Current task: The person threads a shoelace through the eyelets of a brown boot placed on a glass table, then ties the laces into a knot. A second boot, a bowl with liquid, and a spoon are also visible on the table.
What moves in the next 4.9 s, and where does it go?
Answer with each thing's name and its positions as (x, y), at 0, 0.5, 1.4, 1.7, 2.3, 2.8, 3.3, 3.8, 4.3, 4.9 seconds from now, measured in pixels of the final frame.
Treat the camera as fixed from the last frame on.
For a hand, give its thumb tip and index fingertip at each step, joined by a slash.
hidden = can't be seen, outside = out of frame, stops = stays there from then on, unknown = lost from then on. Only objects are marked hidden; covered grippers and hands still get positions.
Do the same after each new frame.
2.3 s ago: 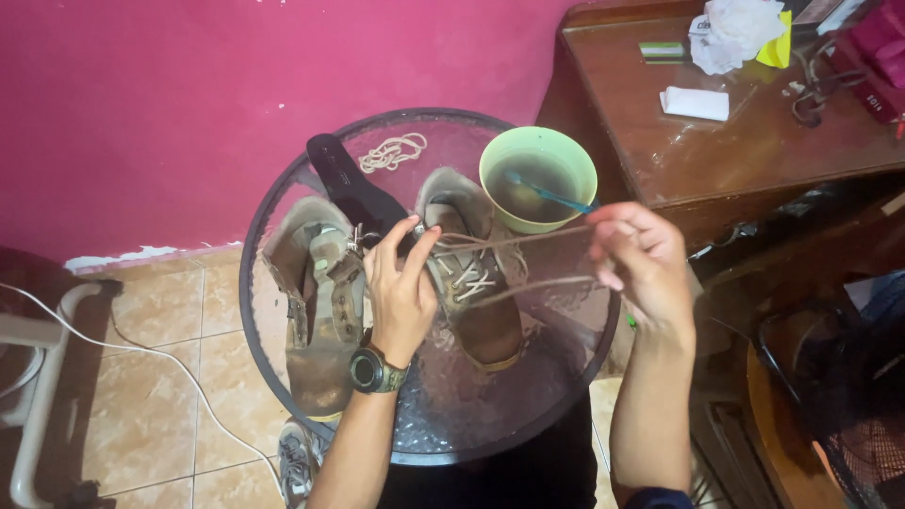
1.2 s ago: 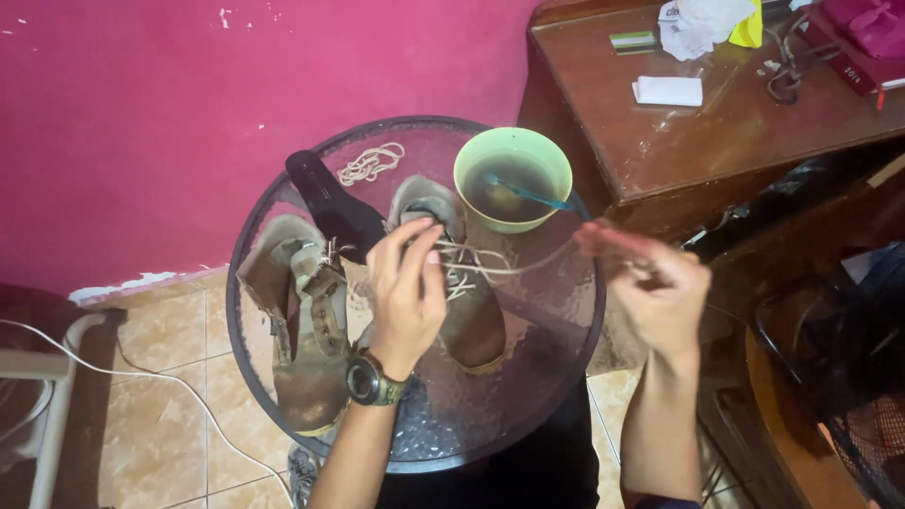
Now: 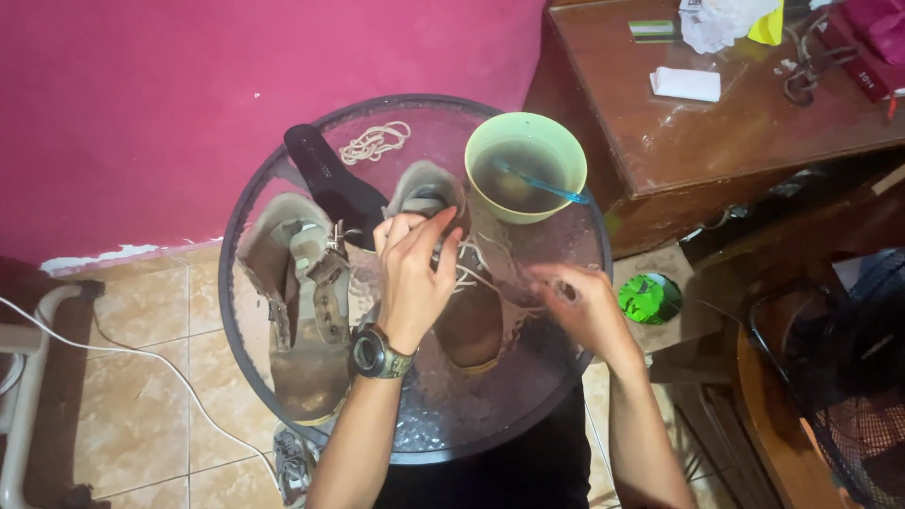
beige shoelace: (477, 269) (475, 257) (471, 258) (453, 248) (462, 240) (457, 224) (463, 228) (456, 232) (460, 228) (452, 232)
left hand: (457, 234)/(454, 213) (460, 236)/(461, 217) (456, 228)/(458, 217) (426, 220)/(425, 204) (453, 249)/(460, 232) (454, 253)/(452, 236) (449, 249)/(455, 229) (448, 255)/(448, 231) (454, 251)/(445, 227) (443, 230)/(437, 220)
right hand: (534, 287)/(529, 271) (496, 239)/(496, 226) (479, 227)/(483, 199) (459, 230)/(459, 213) (547, 116)/(528, 96) (517, 132)/(509, 144) (485, 189)/(485, 179) (469, 222)/(468, 216) (465, 210)/(469, 198) (454, 186)/(459, 180)

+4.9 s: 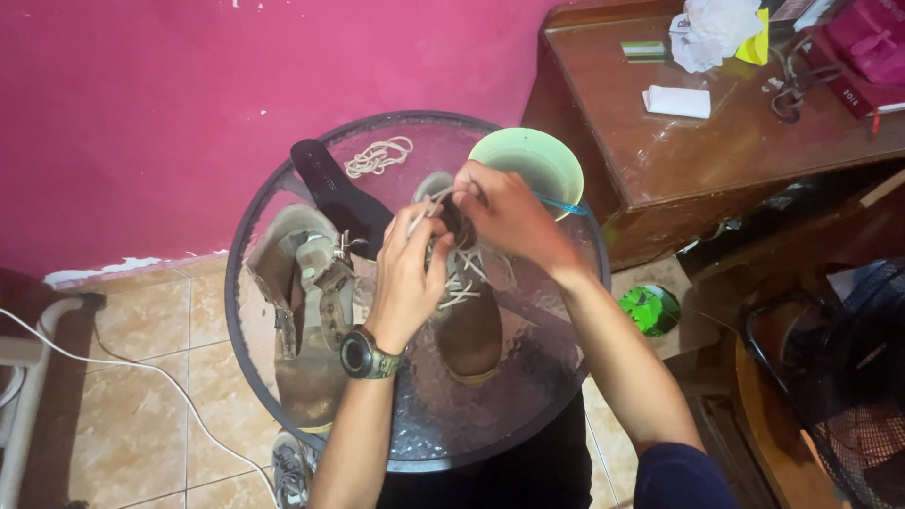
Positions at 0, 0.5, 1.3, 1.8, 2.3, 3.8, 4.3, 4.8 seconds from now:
beige shoelace: (455, 240) (449, 240) (449, 240) (429, 225) (429, 235) (458, 256) (460, 255) (457, 232)
left hand: (447, 239)/(441, 229) (431, 220)/(425, 219) (434, 239)/(430, 228) (430, 229)/(425, 225) (423, 219)/(419, 214) (424, 240)/(429, 219) (457, 271)/(443, 235) (435, 255)/(432, 226)
right hand: (457, 196)/(462, 190) (458, 236)/(460, 214) (435, 205)/(439, 210) (450, 166)/(434, 100) (446, 240)/(442, 235) (499, 191)/(492, 193) (528, 208)/(533, 220) (502, 190)/(490, 176)

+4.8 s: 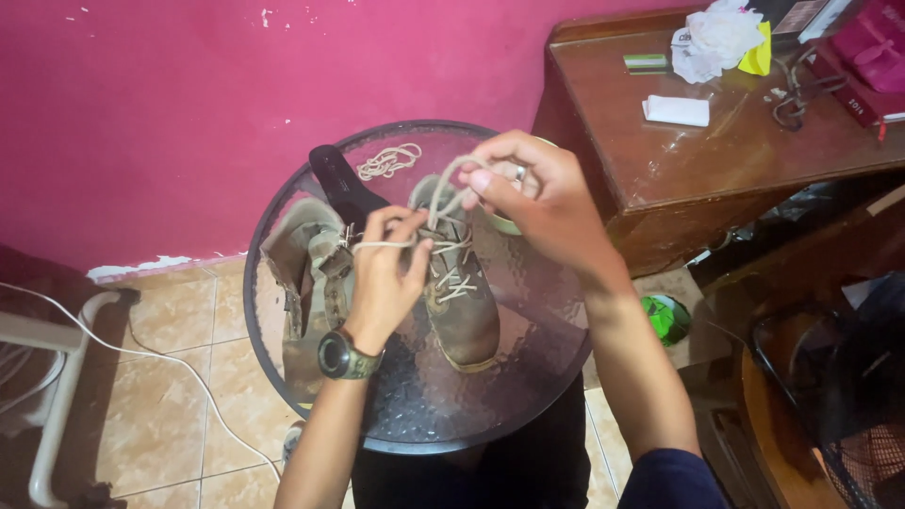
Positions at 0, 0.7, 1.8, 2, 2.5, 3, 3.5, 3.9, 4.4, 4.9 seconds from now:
beige shoelace: (443, 219) (436, 240) stops
left hand: (427, 244)/(424, 216) (430, 276)/(421, 270) (439, 288)/(424, 276) (440, 288)/(425, 278) (445, 300)/(426, 275) (441, 300)/(430, 291) (440, 301)/(432, 289) (441, 302)/(441, 287) stops
right hand: (477, 177)/(467, 166) (476, 251)/(476, 244) (454, 285)/(467, 256) (457, 286)/(467, 258) (462, 302)/(469, 262) (465, 301)/(470, 285) (466, 300)/(467, 283) (469, 297)/(467, 279) (467, 300)/(464, 284) (466, 299)/(460, 283)

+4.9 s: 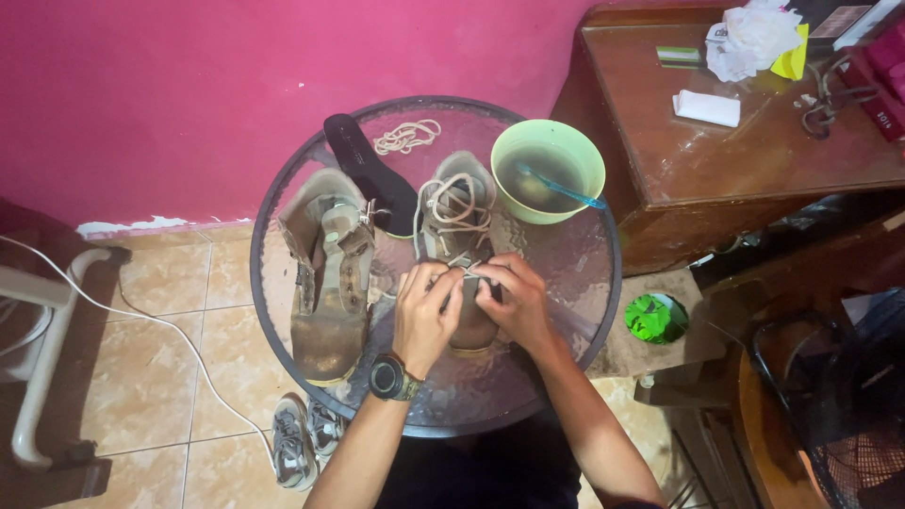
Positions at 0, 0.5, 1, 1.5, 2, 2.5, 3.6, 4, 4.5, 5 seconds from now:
left hand: (457, 287)/(461, 271) (460, 286)/(462, 271) (448, 272)/(445, 261) (440, 245)/(436, 235) (446, 229)/(454, 202) (425, 219)/(438, 204) (443, 225)/(433, 196) (429, 216)/(432, 195) (439, 216)/(434, 195) (403, 187)/(398, 166)
right hand: (482, 284)/(478, 268) (481, 286)/(476, 269) (492, 271)/(486, 257) (496, 238)/(498, 227) (486, 227)/(486, 206) (491, 225)/(484, 205) (498, 218)/(486, 197) (486, 212)/(487, 196) (486, 203)/(489, 198) (478, 208)/(477, 201)

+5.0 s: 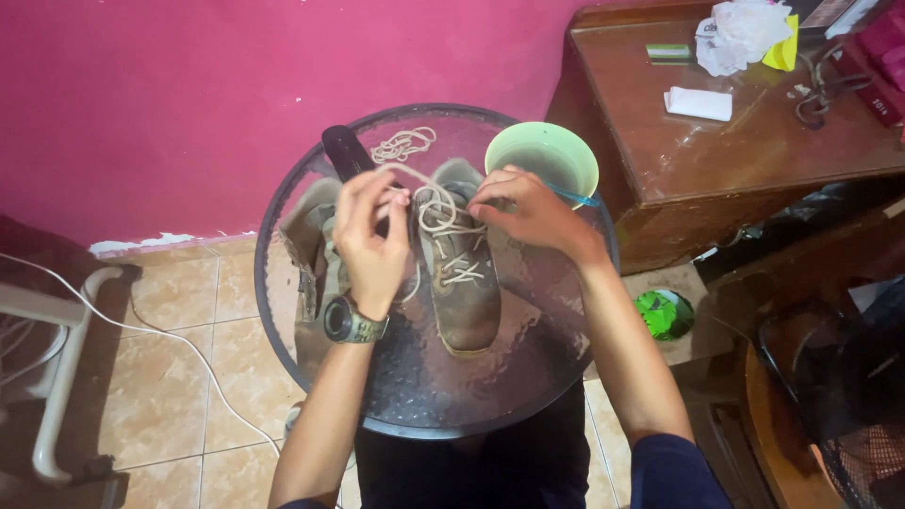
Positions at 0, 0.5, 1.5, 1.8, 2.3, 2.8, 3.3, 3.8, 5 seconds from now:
beige shoelace: (440, 216) (445, 220) (469, 225) (471, 215) (468, 219) (462, 207) stops
left hand: (397, 197)/(392, 176) (424, 212)/(419, 199) (461, 214)/(452, 206) (459, 221)/(462, 195) (454, 222)/(454, 161) (433, 194)/(439, 157) (444, 211)/(438, 195) (436, 215)/(437, 197) (430, 202)/(435, 182)
right hand: (473, 213)/(472, 207) (469, 212)/(471, 207) (504, 178)/(496, 193) (519, 161)/(505, 170) (539, 153)/(530, 157) (524, 149)/(517, 152) (481, 229)/(472, 204) (476, 223)/(478, 204) (475, 218)/(475, 203)

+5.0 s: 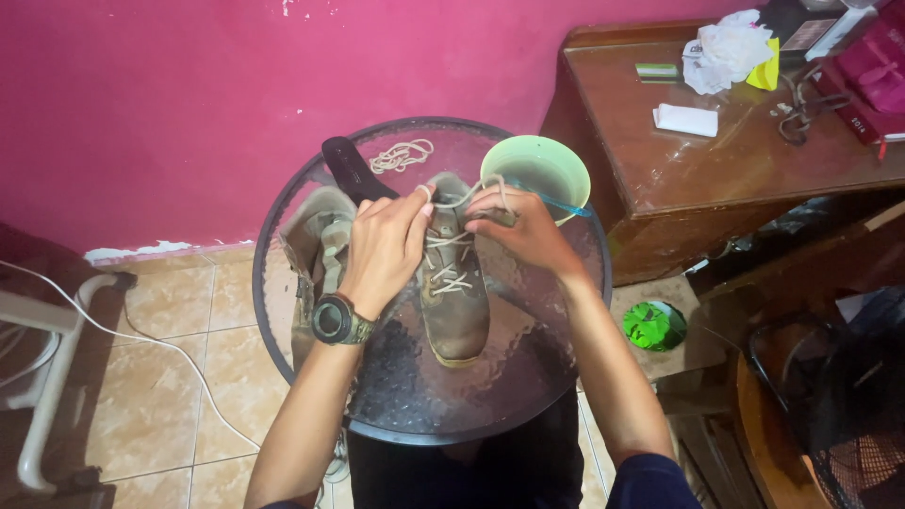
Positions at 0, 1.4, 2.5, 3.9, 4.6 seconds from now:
beige shoelace: (454, 221) (456, 235) (471, 236) (443, 235) (453, 237)
left hand: (426, 211)/(431, 191) (440, 224)/(443, 193) (427, 237)/(410, 189) (444, 232)/(431, 218) (441, 230)/(432, 222)
right hand: (470, 227)/(469, 212) (489, 225)/(485, 212) (533, 302)/(536, 294) (449, 244)/(446, 228) (470, 229)/(458, 226)

